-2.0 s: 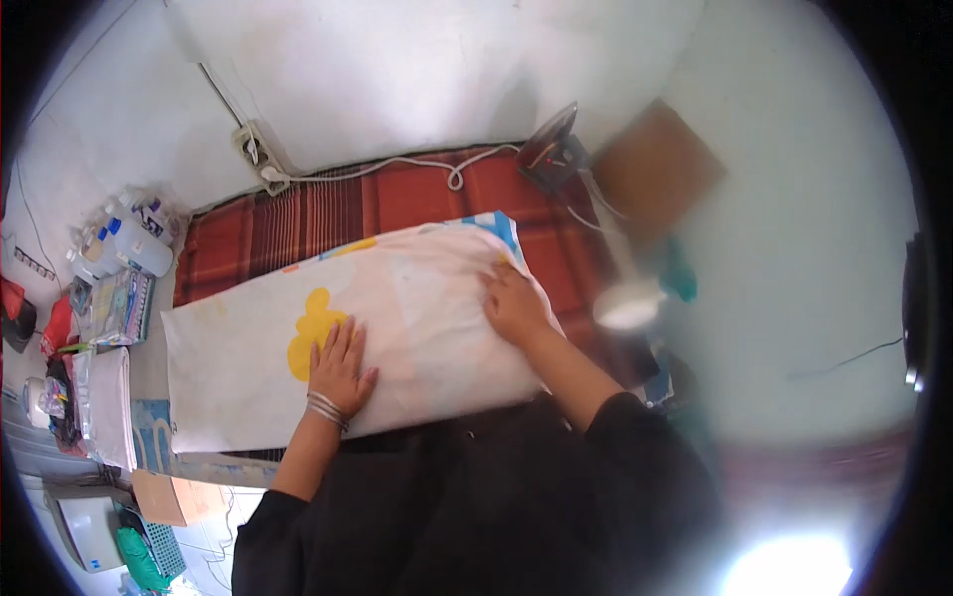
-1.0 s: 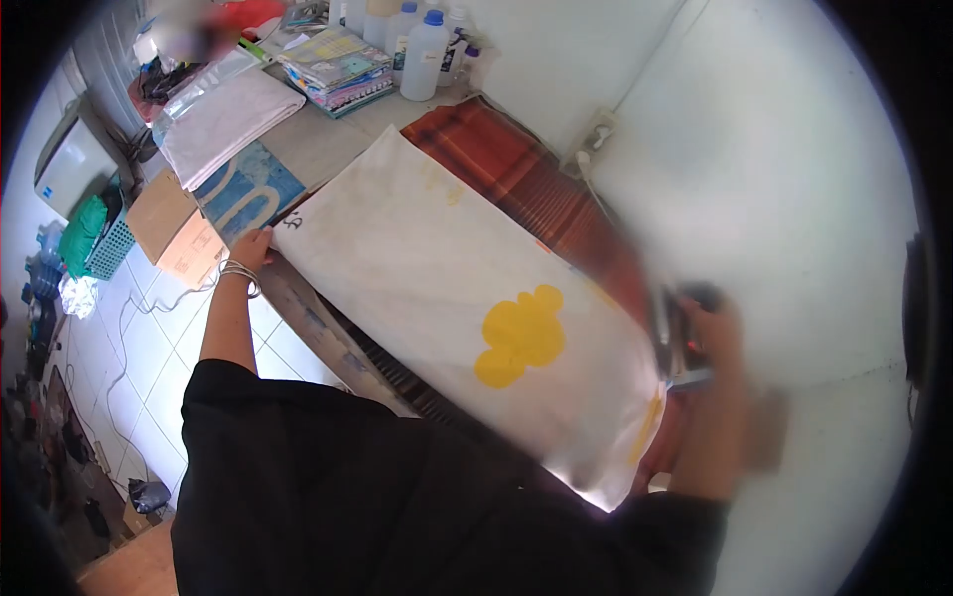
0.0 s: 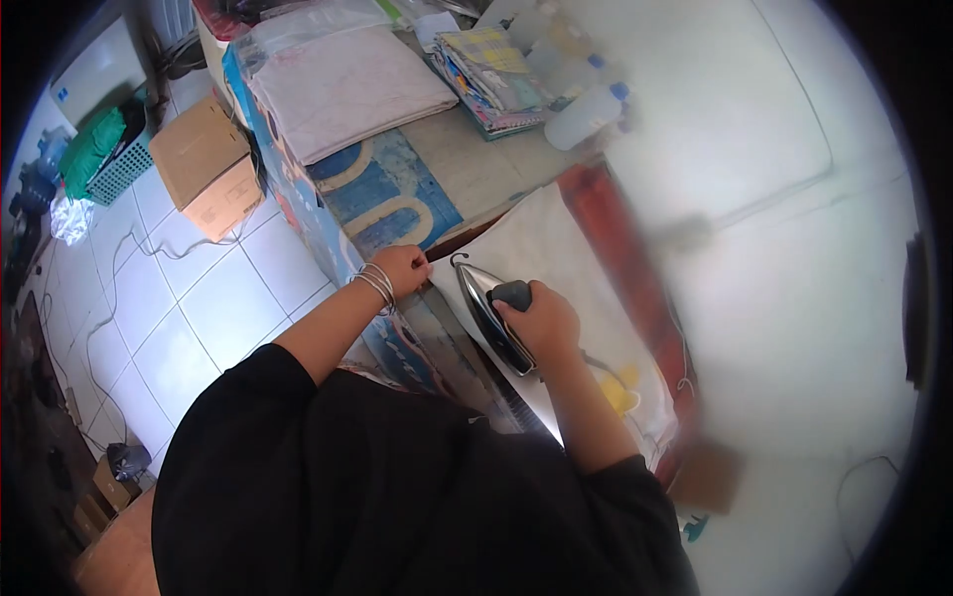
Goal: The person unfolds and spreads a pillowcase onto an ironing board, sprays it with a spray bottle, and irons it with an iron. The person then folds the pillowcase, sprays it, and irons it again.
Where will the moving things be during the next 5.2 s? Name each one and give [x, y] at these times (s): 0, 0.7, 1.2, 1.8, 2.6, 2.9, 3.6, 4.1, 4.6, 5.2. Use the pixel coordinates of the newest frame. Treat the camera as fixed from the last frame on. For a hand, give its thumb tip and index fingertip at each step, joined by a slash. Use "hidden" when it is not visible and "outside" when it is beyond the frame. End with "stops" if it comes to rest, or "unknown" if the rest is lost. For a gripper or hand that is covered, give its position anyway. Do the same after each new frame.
clothes iron: [493, 314] [496, 303] [532, 313] [536, 235] [587, 237] [562, 339] [575, 409] [582, 334] [595, 299] [610, 290]
white pillowcase with yellow print: [558, 291] [557, 282] [546, 271] [537, 294] [537, 282] [562, 307] [586, 346] [567, 340] [562, 312] [559, 307]
left hand: [431, 270]/[422, 271] [428, 266]/[421, 267] [426, 267]/[420, 268] [427, 266]/[422, 271] [427, 265]/[422, 273] [426, 266]/[422, 271] [470, 257]/[470, 240] [508, 311]/[510, 273] stops
right hand: [501, 305]/[528, 298] [498, 302]/[525, 290] [536, 303]/[559, 297] [536, 227]/[557, 224] [592, 217]/[611, 220] [567, 339]/[586, 330] [573, 405]/[591, 404] [583, 322]/[599, 324] [598, 289]/[618, 286] [616, 277]/[633, 276]

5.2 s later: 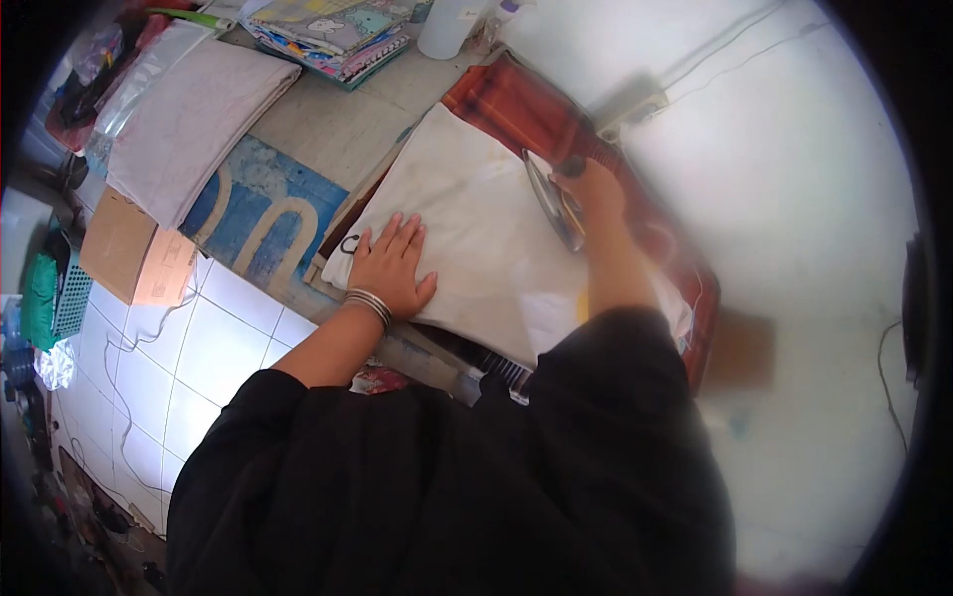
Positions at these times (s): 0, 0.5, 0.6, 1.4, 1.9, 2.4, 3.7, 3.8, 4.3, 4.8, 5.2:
clothes iron: [555, 198] [530, 356] [548, 372] [614, 364] [680, 391] [640, 413] [668, 403] [672, 391] [676, 377] [662, 349] [661, 315]
white pillowcase with yellow print: [491, 246] [529, 276] [539, 280] [562, 299] [567, 303] [570, 306] [573, 313] [573, 312] [575, 309] [572, 305] [568, 302]
left hand: [427, 275]/[417, 228] [425, 274]/[417, 228] [425, 273]/[418, 228] [479, 291]/[471, 248] [479, 289]/[473, 247] [472, 285]/[471, 244] [471, 283]/[472, 245] unknown
right hand: [559, 179]/[580, 170] [535, 362]/[557, 349] [554, 383]/[573, 370] [616, 365]/[633, 356] [688, 389]/[701, 376] [646, 420]/[659, 410] [680, 395]/[689, 395] [684, 383]/[694, 384] [691, 362]/[701, 358] [667, 346]/[683, 339] [665, 313]/[678, 301]

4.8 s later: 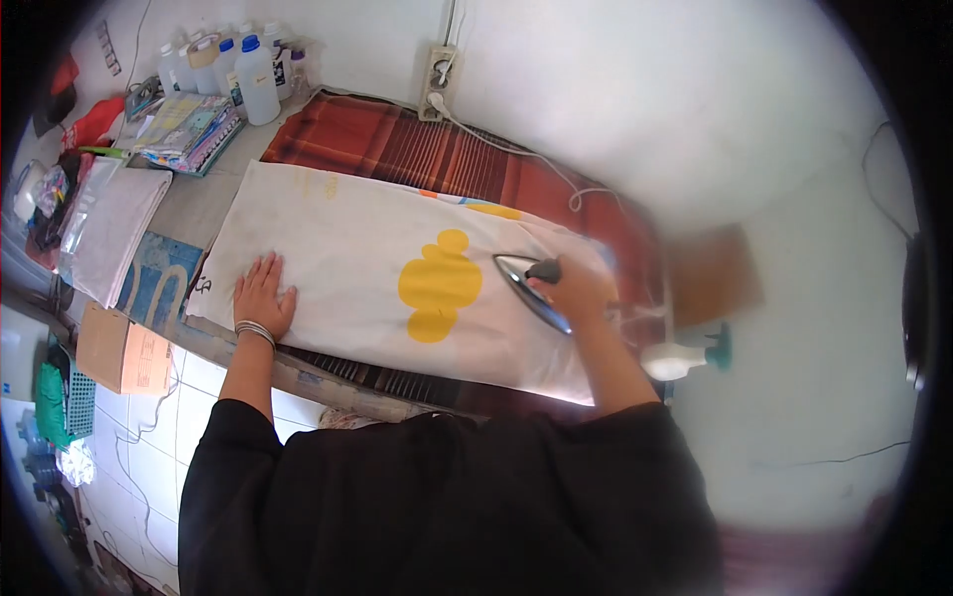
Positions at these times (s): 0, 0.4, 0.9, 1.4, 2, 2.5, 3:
clothes iron: [533, 289] [520, 253] [553, 248] [581, 274] [485, 238] [469, 244] [650, 206]
white pillowcase with yellow print: [405, 280] [408, 280] [407, 276] [413, 279] [387, 271] [379, 262] [410, 273]
right hand: [536, 283]/[560, 269] [521, 248]/[539, 230] [554, 234]/[574, 222] [587, 265]/[607, 260] [490, 233]/[506, 211] [465, 228]/[482, 207] [658, 191]/[662, 180]

